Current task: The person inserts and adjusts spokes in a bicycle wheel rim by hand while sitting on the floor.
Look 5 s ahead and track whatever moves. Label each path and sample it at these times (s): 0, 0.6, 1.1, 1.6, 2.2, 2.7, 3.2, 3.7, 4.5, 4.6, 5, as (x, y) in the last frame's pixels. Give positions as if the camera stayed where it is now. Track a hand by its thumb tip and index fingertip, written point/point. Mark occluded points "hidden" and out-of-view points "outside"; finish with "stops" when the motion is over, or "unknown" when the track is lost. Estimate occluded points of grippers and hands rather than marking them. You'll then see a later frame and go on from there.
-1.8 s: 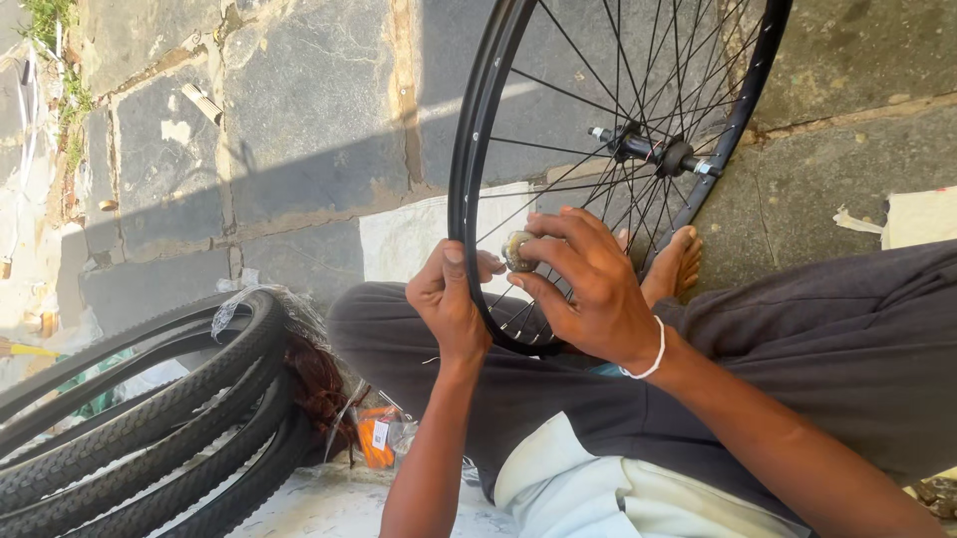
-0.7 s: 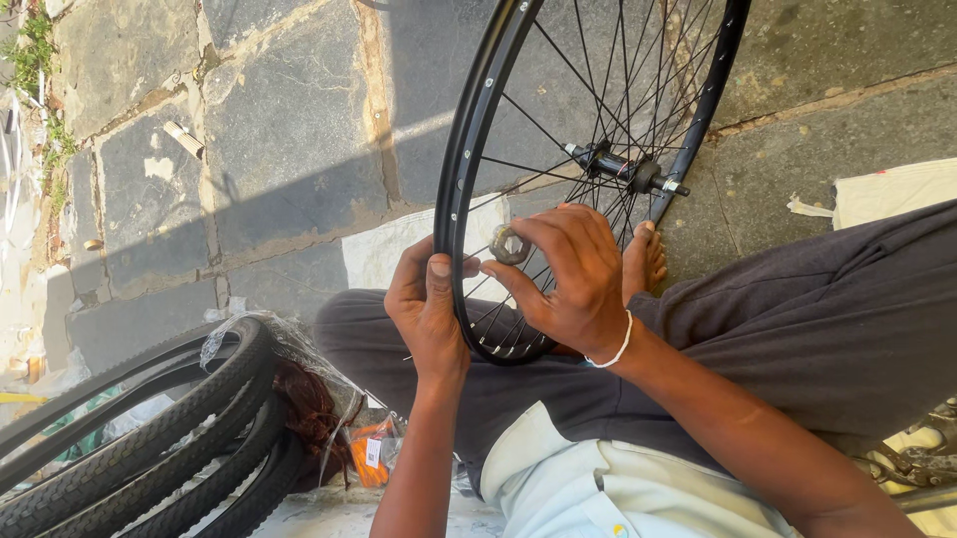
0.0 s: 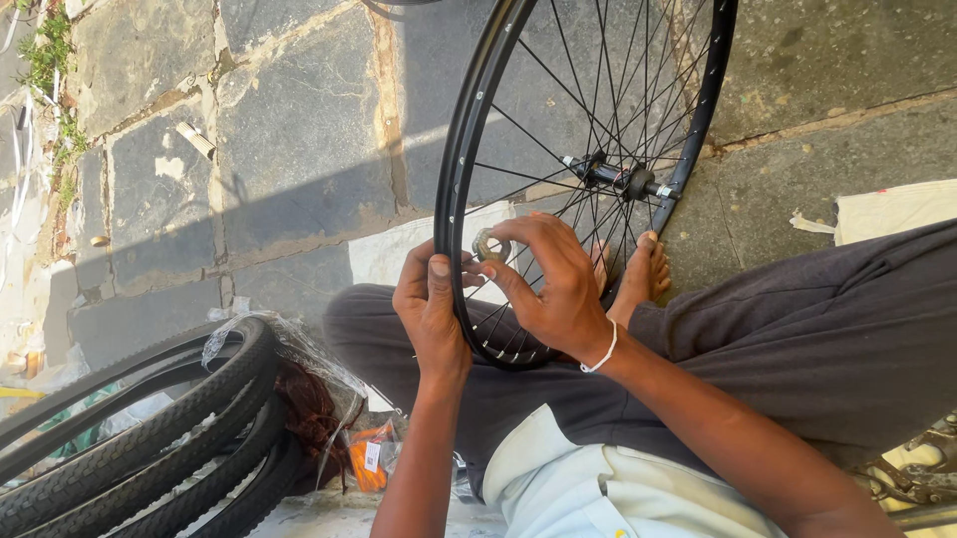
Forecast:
black spoked bicycle wheel: (601, 169) (605, 166) (609, 162) (601, 155) (618, 155) (614, 154) (603, 154) (606, 155) (603, 148) (605, 148) (618, 154)
round metal spoke wrench: (492, 247) (474, 245) (480, 239) (471, 223) (486, 226) (482, 216) (480, 208) (479, 210) (484, 184) (491, 179) (521, 155)
left hand: (438, 261)/(456, 244) (440, 242)/(460, 241) (438, 237)/(451, 238) (438, 225)/(462, 221) (449, 209)/(475, 205) (445, 207)/(464, 216) (443, 210)/(463, 218) (442, 213)/(462, 215) (443, 234)/(444, 190) (446, 228)/(450, 183) (456, 227)/(459, 187)
right hand: (484, 267)/(495, 236) (474, 262)/(474, 232) (475, 255)/(465, 213) (476, 248)/(470, 200) (473, 226)/(480, 199) (487, 212)/(488, 195) (492, 229)/(483, 195) (479, 238)/(469, 189) (468, 197)/(472, 181) (474, 200)/(480, 178) (506, 183)/(520, 154)

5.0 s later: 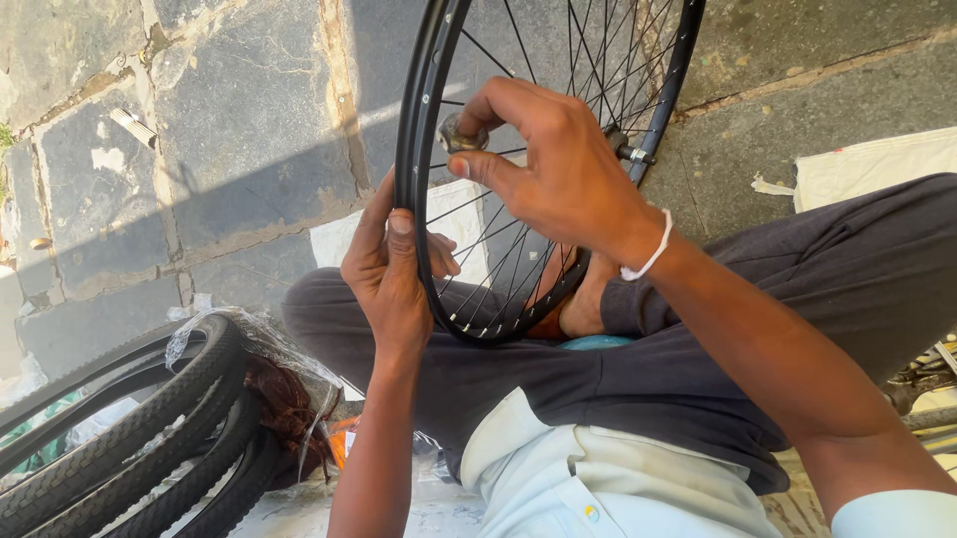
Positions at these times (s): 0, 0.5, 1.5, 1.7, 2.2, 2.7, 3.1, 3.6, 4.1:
black spoked bicycle wheel: (568, 129) (548, 134) (550, 133) (549, 135) (544, 133) (540, 132) (545, 132) (537, 134) (534, 135)
round metal spoke wrench: (462, 136) (412, 219) (405, 222) (409, 218) (401, 211) (408, 212) stops
left hand: (401, 218)/(403, 172) (367, 223)/(389, 215) (367, 219)/(389, 220) (363, 214)/(388, 226) (367, 216)/(401, 216) (366, 209)/(390, 207) (373, 208)/(401, 215) (366, 213)/(384, 216) (369, 207)/(397, 210)
right hand: (448, 167)/(461, 135) (431, 256)/(410, 203) (408, 244)/(412, 206) (409, 244)/(387, 199) (402, 238)/(406, 209) (414, 210)/(405, 193) (398, 224)/(400, 202) (408, 215)/(409, 195) (432, 234)/(417, 190)

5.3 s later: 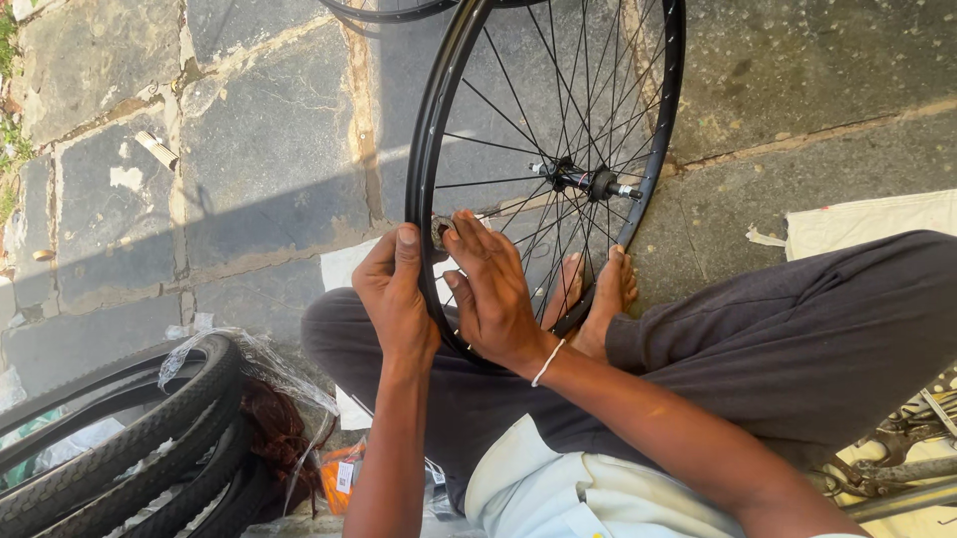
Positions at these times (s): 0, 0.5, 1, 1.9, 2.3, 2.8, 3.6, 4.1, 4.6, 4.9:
black spoked bicycle wheel: (565, 172) (572, 175) (574, 174) (570, 171) (572, 171) (579, 166) (588, 165) stops
round metal spoke wrench: (444, 233) (457, 243) (487, 222) (450, 235) (458, 236) (458, 229) (464, 228) (465, 219) stops
left hand: (404, 229)/(430, 233) (423, 238)/(425, 253) (432, 286)/(434, 252) (410, 234)/(428, 232) (419, 238)/(437, 236) (417, 215)/(442, 213) (434, 223)/(460, 217) (431, 210)/(456, 223) (429, 218)/(453, 217) (430, 215)/(445, 228)
right hand: (450, 261)/(448, 230) (459, 268)/(451, 239) (481, 230)/(486, 193) (455, 273)/(451, 221) (455, 261)/(456, 216) (459, 242)/(469, 221) (465, 243)/(479, 216) (475, 247)/(472, 202) (462, 245)/(476, 198) (466, 226)/(467, 202)

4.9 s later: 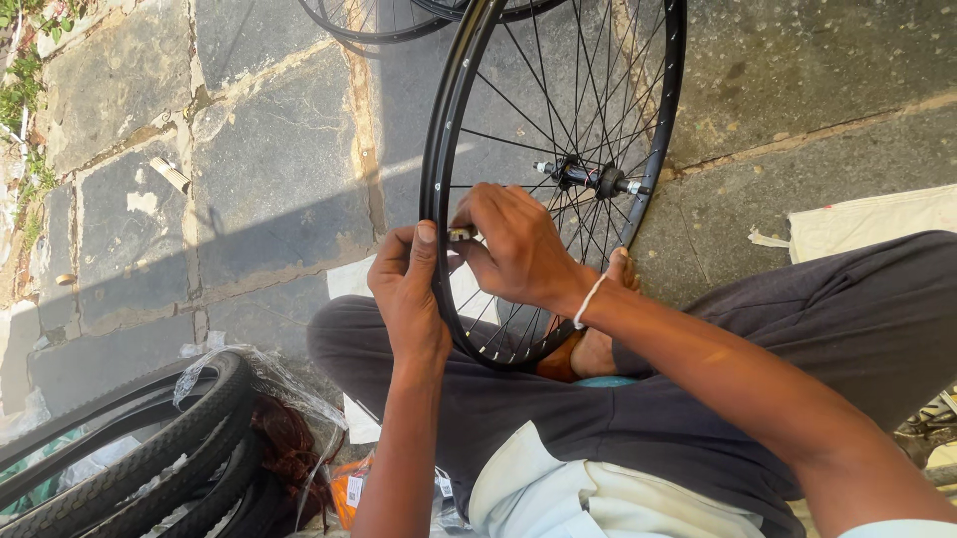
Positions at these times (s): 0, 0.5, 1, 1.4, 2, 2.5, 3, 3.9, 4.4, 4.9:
round metal spoke wrench: (462, 233) (460, 231) (501, 202) (490, 217) (449, 217) (461, 220) (449, 218) (446, 212) (452, 202) (466, 220)
left hand: (422, 232)/(438, 244) (426, 228)/(442, 240) (438, 246)/(444, 215) (420, 218)/(434, 206) (416, 218)/(437, 216) (421, 210)/(438, 207) (411, 207)/(436, 206) (411, 201)/(430, 209) (414, 203)/(431, 217) (432, 265)/(437, 227)
right hand: (460, 241)/(460, 218) (467, 256)/(451, 213) (500, 207)/(507, 185) (481, 235)/(498, 202) (449, 237)/(452, 197) (452, 229)/(465, 206) (445, 240)/(460, 228) (447, 206)/(450, 199) (443, 233)/(429, 196) (463, 228)/(463, 202)

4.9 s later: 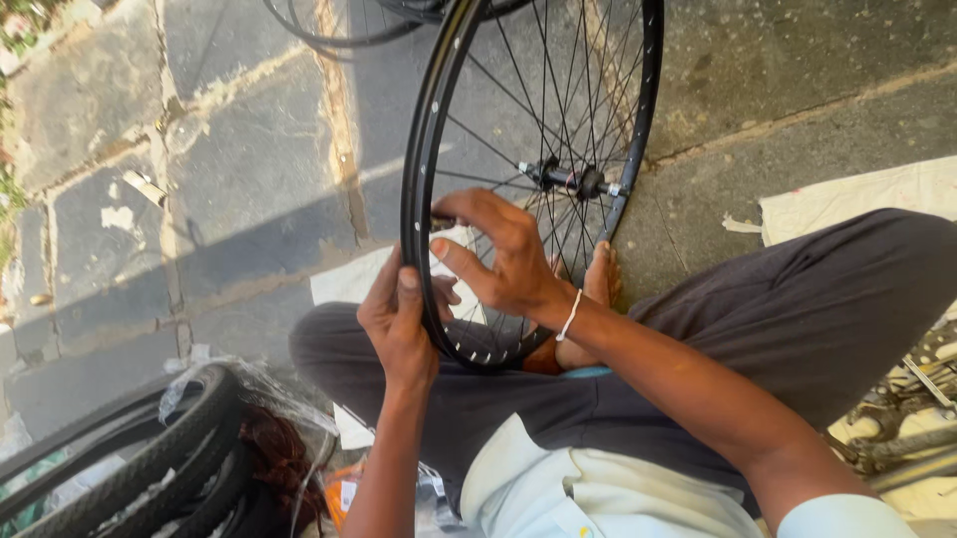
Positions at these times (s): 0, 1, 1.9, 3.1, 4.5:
black spoked bicycle wheel: (552, 173) (528, 176) (535, 174) (540, 173) (534, 169)
round metal spoke wrench: (443, 221) (438, 221) (429, 220) (437, 227) (426, 256)
left hand: (411, 267)/(415, 230) (384, 225)/(406, 220) (391, 220)/(415, 227) (392, 242)/(403, 233) (392, 257)/(415, 252)
right hand: (440, 229)/(439, 204) (452, 244)/(443, 203) (442, 238)/(422, 201) (434, 221)/(431, 204) (427, 268)/(426, 241)

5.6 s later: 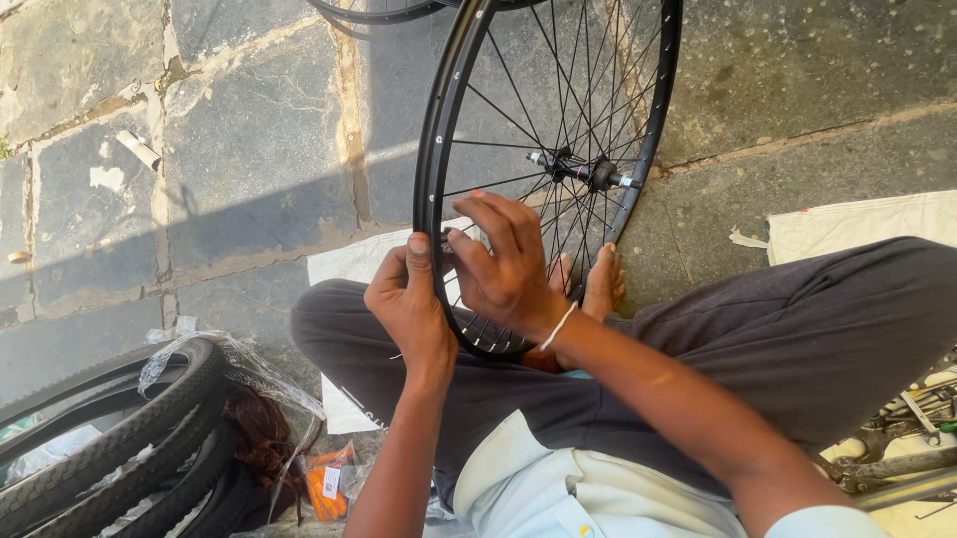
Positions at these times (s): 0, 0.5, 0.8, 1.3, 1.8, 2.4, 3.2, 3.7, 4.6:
round metal spoke wrench: (450, 244) (453, 238) (473, 238) (485, 181) (447, 234) (448, 236) (463, 229) (459, 226) (467, 221)
left hand: (416, 240)/(438, 243) (420, 242)/(436, 255) (441, 281)/(444, 248) (436, 241)/(443, 206) (408, 230)/(430, 239) (408, 223)/(430, 235) (430, 229)/(451, 222) (429, 216)/(452, 223) (436, 212)/(458, 219)
right hand: (451, 250)/(449, 233) (453, 269)/(445, 223) (464, 252)/(461, 231) (487, 196)/(487, 172) (465, 274)/(438, 217) (450, 259)/(447, 232) (453, 241)/(465, 213) (463, 244)/(474, 227) (461, 251)/(464, 223)

